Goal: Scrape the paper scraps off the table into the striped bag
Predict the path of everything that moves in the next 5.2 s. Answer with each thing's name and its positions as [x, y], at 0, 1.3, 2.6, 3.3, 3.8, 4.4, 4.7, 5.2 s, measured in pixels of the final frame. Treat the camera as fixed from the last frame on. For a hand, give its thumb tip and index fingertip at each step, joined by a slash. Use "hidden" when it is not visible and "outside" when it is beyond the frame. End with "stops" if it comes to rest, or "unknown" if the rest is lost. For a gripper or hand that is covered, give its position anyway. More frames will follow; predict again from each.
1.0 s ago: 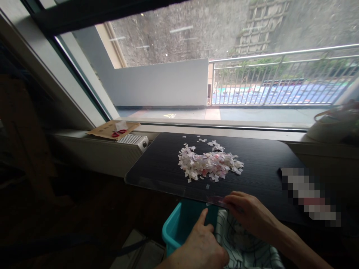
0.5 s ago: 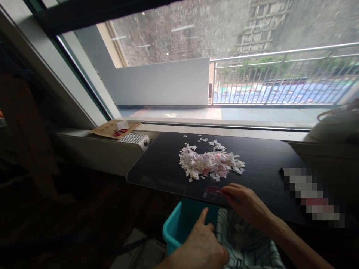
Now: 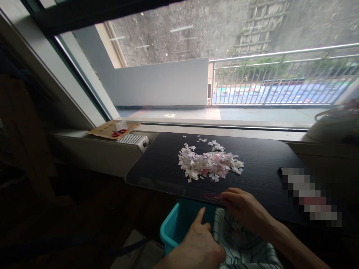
teal bin with striped bag: [215, 235] [209, 227] [213, 252] [211, 254] [211, 250] [216, 255] [218, 255] [222, 252]
clear pink ruler: [214, 198] [245, 181] [248, 199] [243, 201] [251, 179] [250, 184] [248, 184] [245, 183]
small paper scrap: hidden [232, 182] [230, 199] hidden hidden hidden hidden hidden
left hand: [214, 264]/[209, 262] [210, 251]/[206, 251] outside outside outside outside outside outside
right hand: [224, 201]/[218, 203] [258, 186]/[251, 185] [258, 202]/[252, 194] [252, 202]/[246, 194] [260, 183]/[256, 176] [261, 187]/[255, 179] [258, 186]/[253, 179] [254, 187]/[249, 180]

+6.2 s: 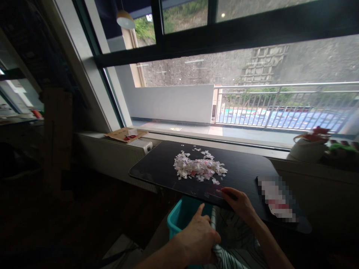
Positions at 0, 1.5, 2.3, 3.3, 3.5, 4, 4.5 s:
teal bin with striped bag: [214, 233] [197, 228] [194, 229] [206, 233] [216, 236] stops
clear pink ruler: [215, 193] [224, 183] [222, 184] [225, 187] [220, 194] [217, 193] [222, 184]
small paper scrap: hidden hidden [217, 189] [213, 191] [209, 194] [204, 199] hidden
left hand: [218, 265]/[212, 251] [198, 249]/[192, 241] [196, 249]/[190, 242] [206, 266]/[201, 251] [218, 268]/[213, 253] stops
right hand: [224, 193]/[221, 190] [232, 186]/[229, 184] [230, 186]/[227, 185] [231, 191]/[228, 189] [229, 195]/[225, 194] [224, 195]/[220, 195] [229, 186]/[226, 186]

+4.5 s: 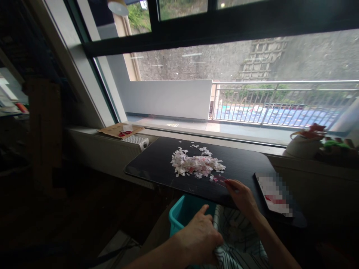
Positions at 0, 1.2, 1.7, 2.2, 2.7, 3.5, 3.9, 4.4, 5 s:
teal bin with striped bag: [215, 232] [216, 233] [215, 234] [214, 233] [213, 232] [210, 233] [208, 233] [207, 232] [205, 231]
clear pink ruler: [220, 181] [218, 181] [218, 181] [214, 186] [219, 179] [212, 192] [211, 191] [212, 188] [205, 189]
small paper scrap: hidden [205, 185] [205, 185] [203, 193] hidden hidden hidden hidden hidden
small paper scrap: hidden [209, 181] [210, 182] [210, 182] [210, 182] [202, 195] hidden hidden hidden
small paper scrap: hidden hidden hidden hidden hidden hidden hidden [204, 189] [195, 192]
left hand: [218, 267]/[213, 250] [219, 266]/[213, 251] [217, 265]/[212, 251] [217, 265]/[211, 250] [215, 263]/[211, 249] [212, 262]/[207, 247] [211, 260]/[205, 248] [209, 260]/[203, 247] [207, 258]/[202, 246]
right hand: [227, 183]/[224, 183] [224, 183]/[221, 182] [223, 184]/[220, 183] [218, 189]/[214, 190] [224, 183]/[221, 183] [219, 194]/[216, 193] [219, 193]/[216, 192] [217, 190]/[215, 190] [212, 191]/[209, 192]

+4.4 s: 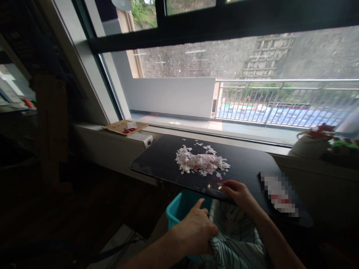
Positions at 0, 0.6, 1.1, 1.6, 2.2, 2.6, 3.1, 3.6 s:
teal bin with striped bag: [212, 228] [210, 227] [199, 224] [194, 223] stops
clear pink ruler: [217, 186] [210, 186] [201, 185] [221, 182] [227, 179] [227, 184] [224, 190] [225, 173]
small paper scrap: [209, 187] [199, 189] hidden hidden hidden hidden hidden hidden
small paper scrap: hidden hidden hidden hidden [217, 177] [217, 188] [214, 193] hidden
left hand: [215, 255]/[209, 242] [213, 253]/[207, 242] [201, 245]/[196, 235] [194, 246]/[189, 237] [197, 246]/[192, 239] stops
right hand: [222, 187]/[219, 188] [216, 189]/[214, 190] [208, 189]/[206, 190] [227, 185]/[225, 184] [233, 183]/[231, 181] [232, 187]/[229, 186] [231, 194]/[228, 193] [232, 176]/[230, 174]

